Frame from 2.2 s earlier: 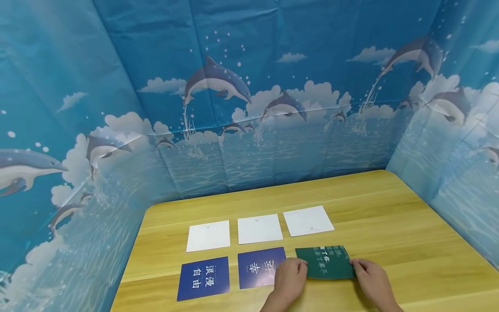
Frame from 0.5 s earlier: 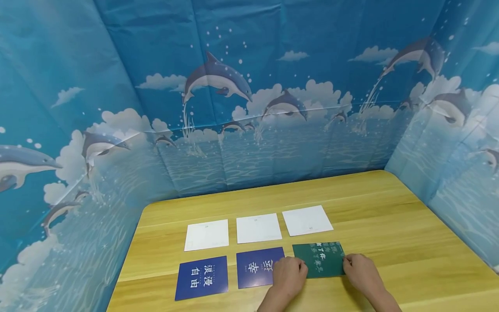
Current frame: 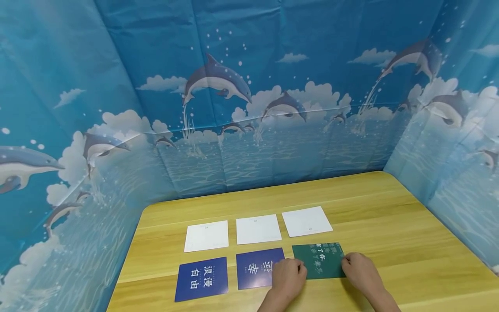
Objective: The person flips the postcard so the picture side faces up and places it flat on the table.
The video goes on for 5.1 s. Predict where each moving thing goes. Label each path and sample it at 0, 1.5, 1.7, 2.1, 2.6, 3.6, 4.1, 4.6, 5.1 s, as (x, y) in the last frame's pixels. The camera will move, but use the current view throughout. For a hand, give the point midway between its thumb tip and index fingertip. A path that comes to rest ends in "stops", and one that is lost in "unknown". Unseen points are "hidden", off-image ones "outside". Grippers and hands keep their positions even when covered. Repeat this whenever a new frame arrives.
left hand: (310, 270) (199, 233) (195, 232) (191, 232) (194, 236) (194, 236) (191, 235) (188, 234) (187, 232)
right hand: (353, 263) (250, 229) (243, 228) (238, 231) (237, 233) (233, 227) (231, 226) stops

